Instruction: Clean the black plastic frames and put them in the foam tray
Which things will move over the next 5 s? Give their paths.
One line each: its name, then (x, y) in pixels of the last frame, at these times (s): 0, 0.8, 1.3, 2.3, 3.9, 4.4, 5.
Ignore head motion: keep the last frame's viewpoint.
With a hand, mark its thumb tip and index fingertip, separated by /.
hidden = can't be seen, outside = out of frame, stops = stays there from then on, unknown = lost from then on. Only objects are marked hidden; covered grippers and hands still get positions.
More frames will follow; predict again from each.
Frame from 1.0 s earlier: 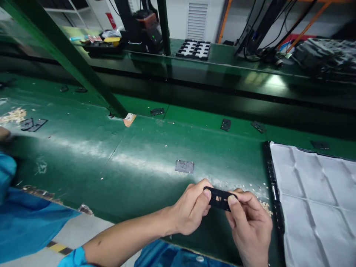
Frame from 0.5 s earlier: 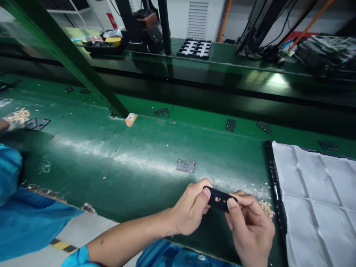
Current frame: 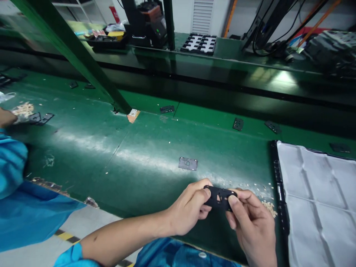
black plastic frame: (220, 198) (215, 200) (191, 176) hidden hidden (162, 139) (162, 139)
black plastic frame: (167, 109) (167, 109) (167, 109) (167, 109) (191, 150) (151, 125) (162, 138)
black plastic frame: (238, 124) (238, 124) (238, 124) (238, 124) hidden hidden (234, 136)
left hand: (213, 190)/(207, 199) (206, 186)/(203, 204) (185, 173)/(183, 175) (186, 152)/(186, 145) (190, 146)/(184, 144) (149, 124)/(148, 124) (161, 135)/(160, 131)
right hand: (229, 196)/(227, 196) (225, 192)/(224, 202) (204, 185)/(206, 175) (242, 145)/(242, 140) (236, 143)/(236, 134) unknown

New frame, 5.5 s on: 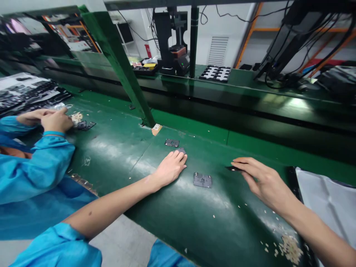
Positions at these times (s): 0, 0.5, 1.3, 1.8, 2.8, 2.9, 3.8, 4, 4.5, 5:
black plastic frame: (234, 168) (274, 198) (243, 214) (223, 216) (229, 217) (232, 219) (231, 219) (229, 218) (228, 218) (227, 215)
left hand: (186, 165)/(187, 159) (237, 191)/(232, 192) (244, 218)/(235, 224) (229, 225)/(227, 216) (225, 219)/(229, 218) (225, 221)/(231, 220) (224, 222)/(226, 229) (222, 221)/(223, 228) (222, 219)/(223, 226) (220, 217)/(222, 223)
right hand: (242, 170)/(230, 166) (284, 202)/(267, 189) (256, 225)/(256, 215) (242, 226)/(241, 231) (246, 219)/(234, 212) (246, 220)/(235, 213) (243, 216)/(233, 220) (244, 217)/(232, 220) (240, 215)/(229, 219) (236, 213)/(226, 216)

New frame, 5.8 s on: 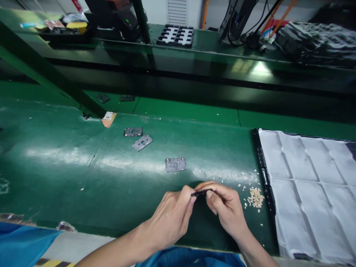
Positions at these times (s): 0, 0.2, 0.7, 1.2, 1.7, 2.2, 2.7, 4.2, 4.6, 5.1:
black plastic frame: (201, 193) (202, 193) (202, 194) (198, 196) (198, 195) (197, 196) (198, 193) (193, 184) (199, 182) (200, 181)
left hand: (192, 198)/(194, 205) (193, 198)/(197, 203) (193, 196)/(196, 203) (185, 185)/(185, 201) (187, 188)/(186, 202) (188, 194)/(192, 200) (188, 190)/(189, 200) (184, 182)/(179, 194) (193, 183)/(191, 193) (195, 183)/(192, 193)
right hand: (207, 189)/(197, 194) (208, 190)/(198, 194) (208, 194)/(198, 190) (205, 203)/(193, 193) (206, 201)/(194, 191) (206, 200)/(195, 193) (205, 195)/(198, 184) (219, 177)/(212, 169) (202, 186)/(202, 177) (201, 187)/(203, 180)

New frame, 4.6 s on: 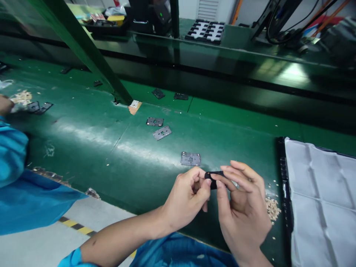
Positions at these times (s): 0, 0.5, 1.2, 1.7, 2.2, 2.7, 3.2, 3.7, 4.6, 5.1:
black plastic frame: (218, 179) (218, 179) (211, 186) (219, 186) (222, 184) (221, 185) (221, 191) (222, 190) (218, 182) (218, 186)
left hand: (211, 179)/(207, 188) (212, 180)/(208, 188) (216, 182)/(208, 187) (213, 185)/(208, 191) (214, 184)/(209, 194) (213, 185)/(211, 195) (208, 179)/(204, 191) (207, 180)/(204, 191) (212, 181)/(211, 191) (210, 185)/(206, 195)
right hand: (221, 184)/(224, 174) (219, 185)/(225, 177) (217, 193)/(211, 200) (227, 189)/(235, 209) (222, 189)/(212, 182) (222, 186)/(228, 172) (217, 192)/(218, 184) (218, 192)/(219, 185) (229, 184)/(223, 176) (229, 183)/(220, 181)

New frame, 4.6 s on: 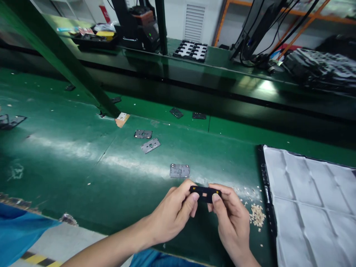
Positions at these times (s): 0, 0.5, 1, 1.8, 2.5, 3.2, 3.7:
black plastic frame: (205, 194) (205, 198) (200, 199) (199, 202) (199, 202) (195, 204) (182, 180)
left hand: (199, 193)/(198, 204) (197, 197)/(194, 209) (189, 191)/(189, 205) (188, 190)/(185, 207) (186, 193)/(183, 207) (185, 198)/(183, 214) (178, 178)/(175, 177)
right hand: (215, 195)/(209, 187) (215, 195)/(207, 193) (207, 195)/(201, 194) (205, 202)/(199, 198) (203, 201)/(197, 197) (199, 197)/(192, 201) (202, 192)/(200, 177)

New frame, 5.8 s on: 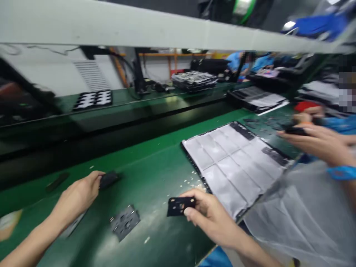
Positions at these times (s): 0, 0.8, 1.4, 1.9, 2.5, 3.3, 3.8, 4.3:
black plastic frame: (108, 179) (64, 236) stops
black plastic frame: (181, 206) (154, 233) (152, 238) (151, 237) (151, 236) (151, 235) (153, 232) (153, 232)
left hand: (95, 184)/(99, 182) (145, 239)/(149, 250) (142, 241)/(144, 261) (137, 237)/(144, 255) stops
right hand: (183, 209)/(177, 202) (159, 236)/(154, 223) (168, 227)/(156, 229) (167, 227)/(154, 230) (169, 227)/(156, 229) (165, 226)/(155, 234) (169, 226)/(157, 225) (169, 225)/(157, 224)

